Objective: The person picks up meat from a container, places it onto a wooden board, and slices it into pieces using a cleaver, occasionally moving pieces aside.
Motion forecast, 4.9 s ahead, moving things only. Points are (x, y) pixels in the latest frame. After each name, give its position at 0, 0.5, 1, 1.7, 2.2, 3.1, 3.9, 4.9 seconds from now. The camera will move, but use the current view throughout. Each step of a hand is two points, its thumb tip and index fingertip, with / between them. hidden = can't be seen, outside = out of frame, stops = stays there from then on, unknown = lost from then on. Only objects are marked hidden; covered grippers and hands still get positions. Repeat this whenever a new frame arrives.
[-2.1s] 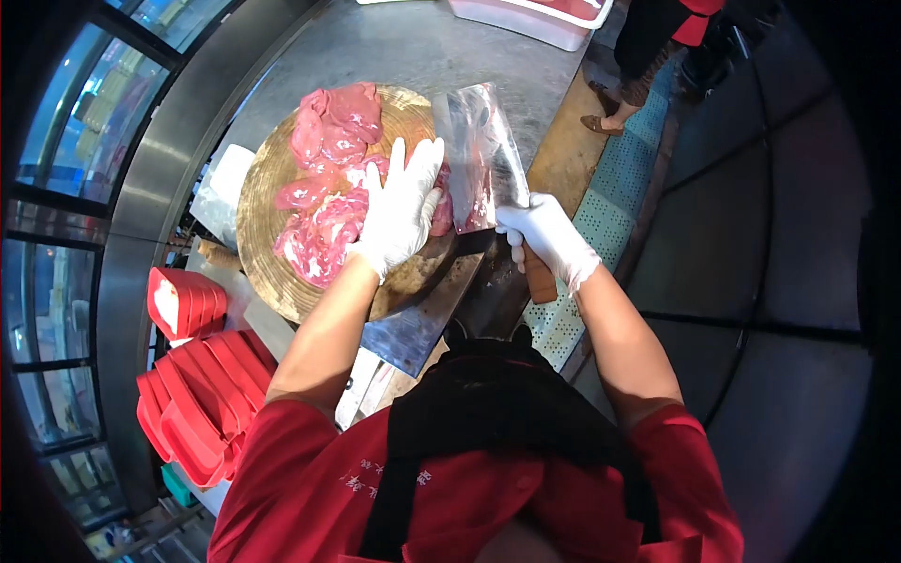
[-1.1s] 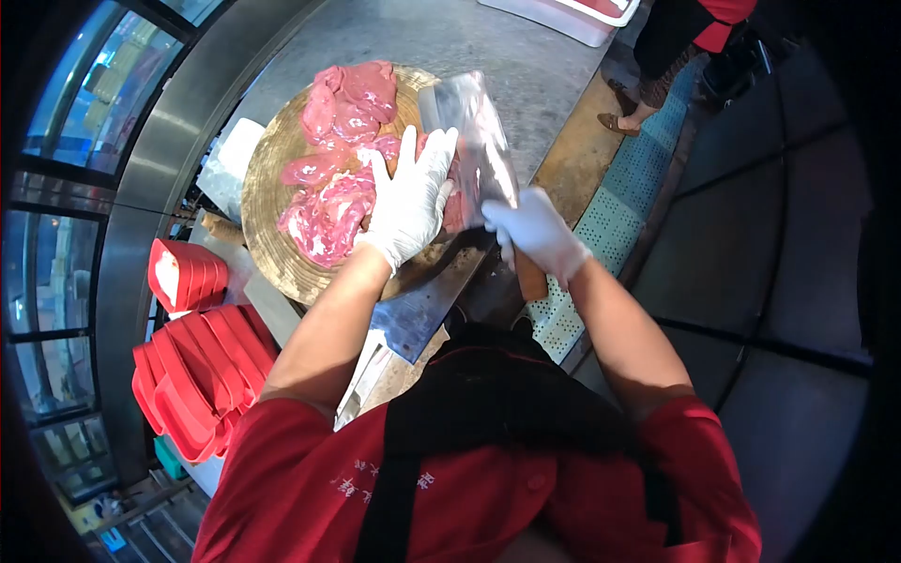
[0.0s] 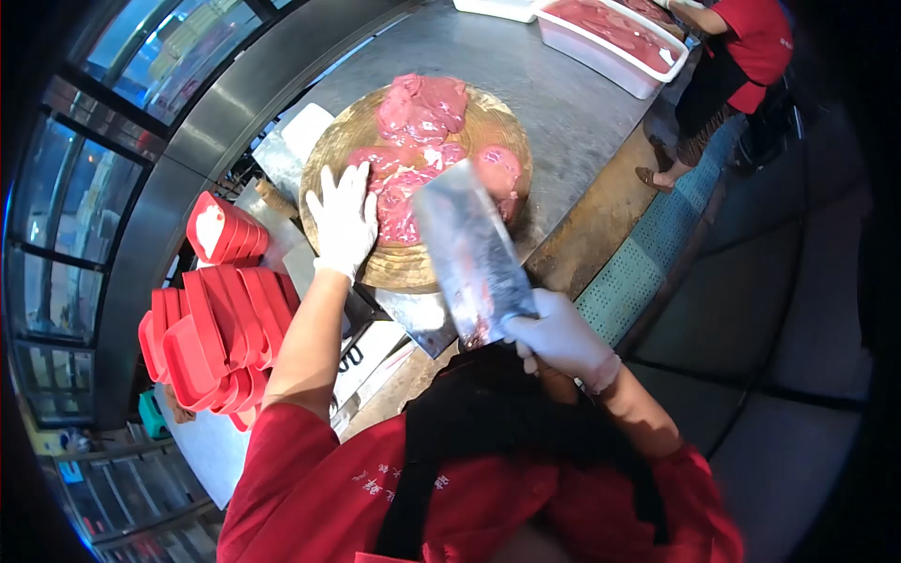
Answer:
steel cleaver with wooden handle: (473, 259) (510, 229) (481, 204) (442, 225) (417, 249) (654, 74) outside hidden
pile of fatty meat trimmings: (404, 205) (370, 203) (395, 208) (405, 193) (384, 199) (619, 31) hidden hidden
left hand: (373, 194)/(371, 164) (436, 180)/(431, 181) (364, 172)/(357, 157) (430, 224)/(402, 142) (403, 212)/(370, 170) (627, 44)/(622, 18) outside (572, 3)/(568, 12)
right hand: (502, 323)/(502, 326) (523, 298)/(528, 305) (497, 266)/(496, 271) (455, 281)/(453, 283) (446, 282)/(451, 282) (668, 96)/(663, 98) outside outside

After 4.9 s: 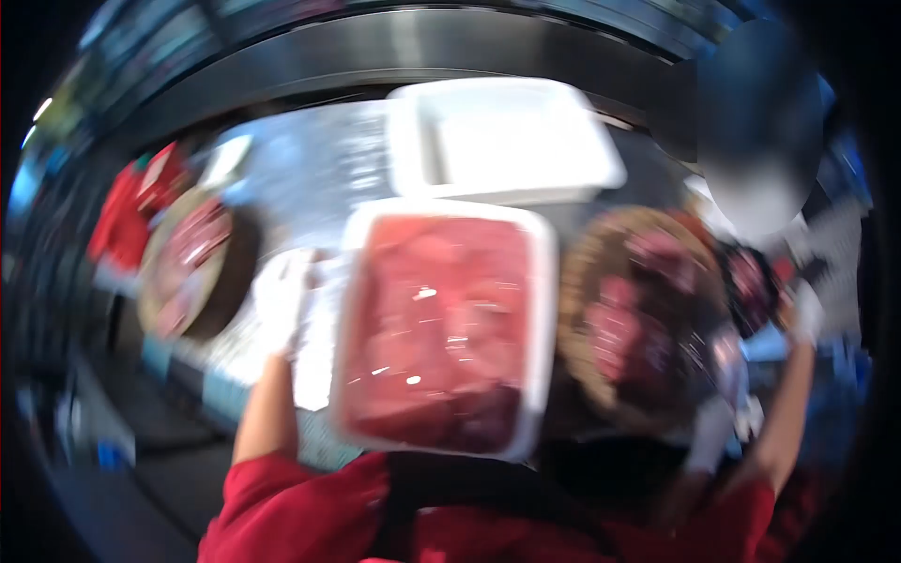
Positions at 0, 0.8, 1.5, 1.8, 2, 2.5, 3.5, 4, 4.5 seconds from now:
steel cleaver with wooden handle: hidden (201, 307) (204, 273) (184, 336) (176, 381) (166, 391) (166, 347) (168, 342) (169, 326)
large oval piece of meat: (173, 310) (173, 310) (171, 310) (152, 316) (151, 317) (148, 319) (152, 322) (148, 323) (143, 324)
left hand: (308, 253)/(318, 258) (151, 314)/(150, 305) (180, 289)/(182, 291) (167, 307)/(171, 291) (187, 343)/(195, 311) (145, 343)/(149, 345) (177, 315)/(180, 309) stops
right hand: (799, 275)/(789, 277) (217, 355)/(219, 356) (197, 319)/(203, 320) (176, 359)/(178, 362) (168, 395)/(173, 394) (161, 402)/(162, 404) (158, 358)/(161, 361) (163, 354)/(164, 359) (167, 339)/(167, 347)

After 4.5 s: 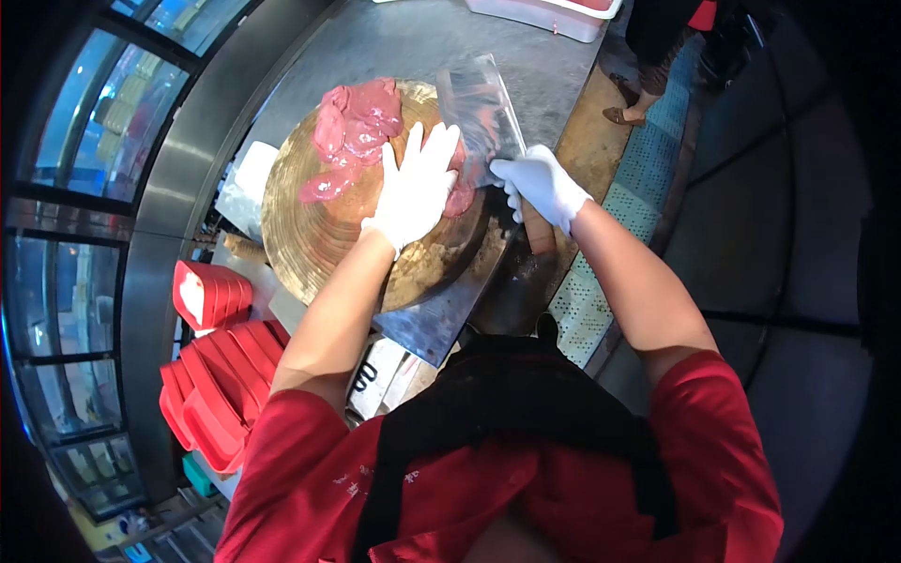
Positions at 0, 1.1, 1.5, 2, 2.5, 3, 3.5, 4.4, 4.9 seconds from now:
steel cleaver with wooden handle: (481, 124) (467, 224) (431, 286) (471, 236) (511, 192) (511, 188) (501, 144) (499, 145) (501, 196)
large oval piece of meat: (458, 180) (428, 190) (413, 187) (413, 187) (453, 179) (453, 180) (441, 168) (450, 169) (453, 180)
thin meat slice: hidden hidden (381, 253) (305, 225) (294, 226) stops
left hand: (451, 178)/(453, 132) (433, 210)/(441, 164) (375, 219)/(368, 179) (279, 212)/(268, 194) (448, 173)/(450, 133) (453, 179)/(463, 135) (450, 195)/(464, 148) (459, 189)/(466, 142) (455, 187)/(464, 140)
right hand: (491, 169)/(502, 191) (485, 270)/(493, 286) (487, 331)/(495, 340) (502, 299)/(507, 305) (517, 247)/(524, 258) (520, 244)/(524, 256) (507, 190)/(512, 203) (505, 194)/(512, 208) (510, 248)/(513, 265)

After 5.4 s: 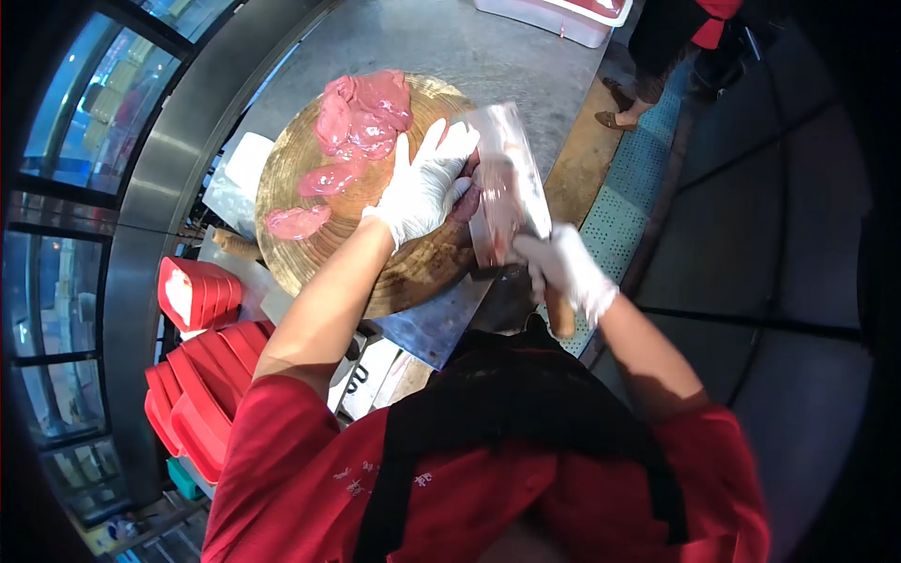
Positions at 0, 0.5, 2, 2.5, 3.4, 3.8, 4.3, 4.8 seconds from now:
steel cleaver with wooden handle: (505, 190) (497, 187) (399, 298) (526, 223) (512, 231) (575, 228) (544, 196) (531, 204)
large oval piece of meat: (465, 186) (464, 183) (450, 186) (454, 185) (322, 244) stops
elongated piece of meat: (329, 179) (329, 179) (329, 179) (329, 179) (346, 170) (414, 155) (468, 185) (472, 187)
left hand: (459, 184)/(475, 138) (457, 195)/(465, 150) (286, 229)/(283, 202) (441, 146)/(482, 112) (332, 180)/(335, 166) (404, 139)/(412, 137) (439, 196)/(445, 179) (465, 186)/(470, 142)
right hand: (513, 234)/(523, 254) (507, 234)/(515, 251) (446, 345)/(455, 348) (549, 282)/(550, 287) (543, 298)/(544, 301) (586, 291)/(585, 295) (548, 258)/(552, 270) (531, 260)/(535, 270)

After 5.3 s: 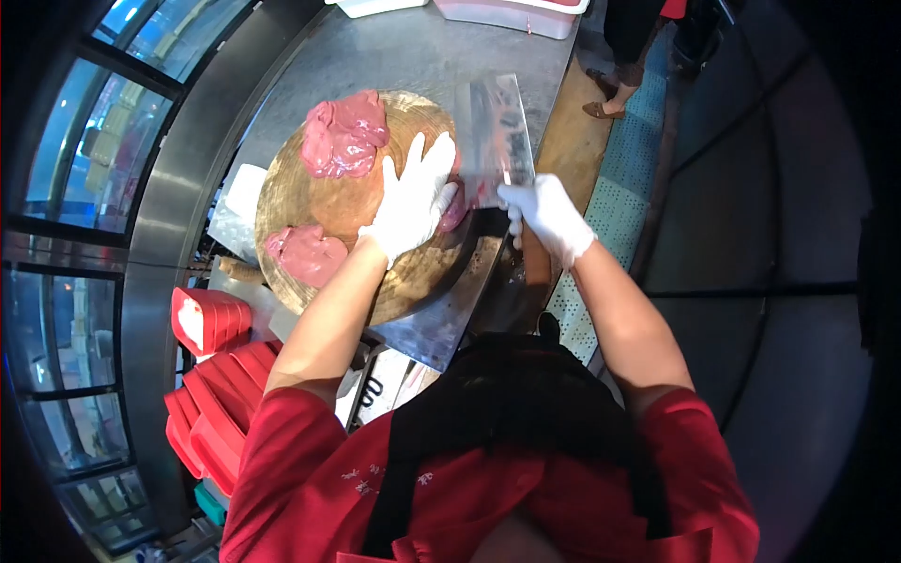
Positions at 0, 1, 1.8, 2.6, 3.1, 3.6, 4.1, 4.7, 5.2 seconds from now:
steel cleaver with wooden handle: (494, 145) (475, 191) (418, 291) (375, 297) (502, 203) (507, 207) (507, 196) (493, 172) (477, 144)
thin meat slice: hidden hidden (358, 285) (291, 272) (303, 258) stops
left hand: (450, 193)/(450, 147) (447, 201)/(447, 154) (346, 233)/(350, 202) (282, 254)/(293, 246) (316, 204)/(325, 173) (448, 200)/(448, 151) (451, 202)/(450, 151) unknown
right hand: (499, 193)/(507, 209) (490, 242)/(499, 257) (480, 331)/(487, 337) (431, 337)/(440, 340) (515, 262)/(520, 268) (525, 264)/(531, 272) (526, 249)/(532, 260) (512, 223)/(518, 236) (497, 190)/(508, 211)

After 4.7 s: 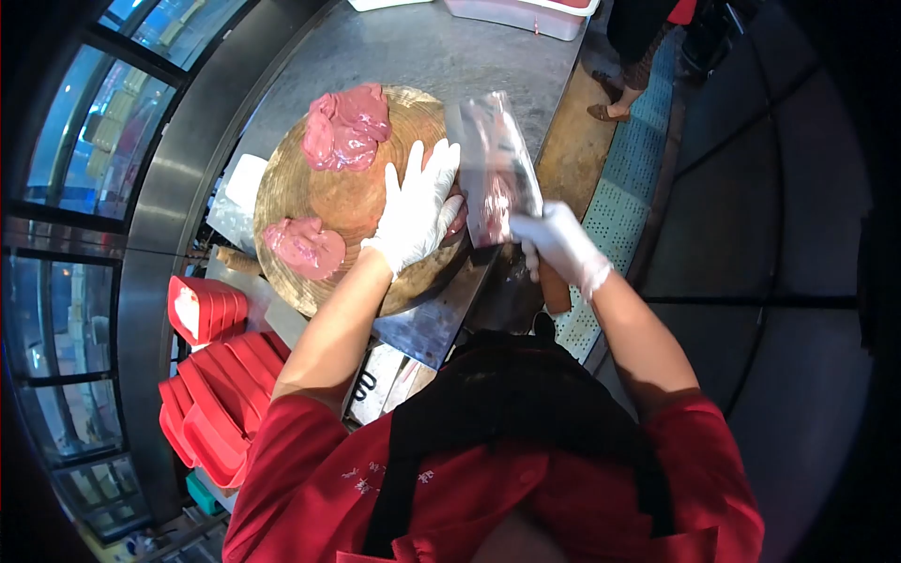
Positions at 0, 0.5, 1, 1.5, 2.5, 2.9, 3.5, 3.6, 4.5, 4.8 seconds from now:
steel cleaver with wooden handle: (494, 172) (479, 143) (488, 183) (495, 223) (473, 244) (428, 293) (362, 289) (374, 293) (482, 233) (470, 245)
elongated piece of meat: (452, 206) (450, 205) (449, 207) (451, 209) (446, 214) (435, 198) (435, 198) (435, 198) (404, 204) (305, 238)
thin meat slice: hidden hidden hidden hidden hidden (379, 269) (315, 259) (309, 253) (326, 250) (326, 250)
right hand: (511, 223)/(516, 237) (497, 190)/(507, 211) (503, 234)/(510, 249) (511, 271)/(517, 287) (491, 292)/(502, 307) (478, 338)/(491, 339) (418, 326)/(427, 329) (424, 328)/(433, 332) (539, 298)/(548, 304) (525, 311)/(532, 313)

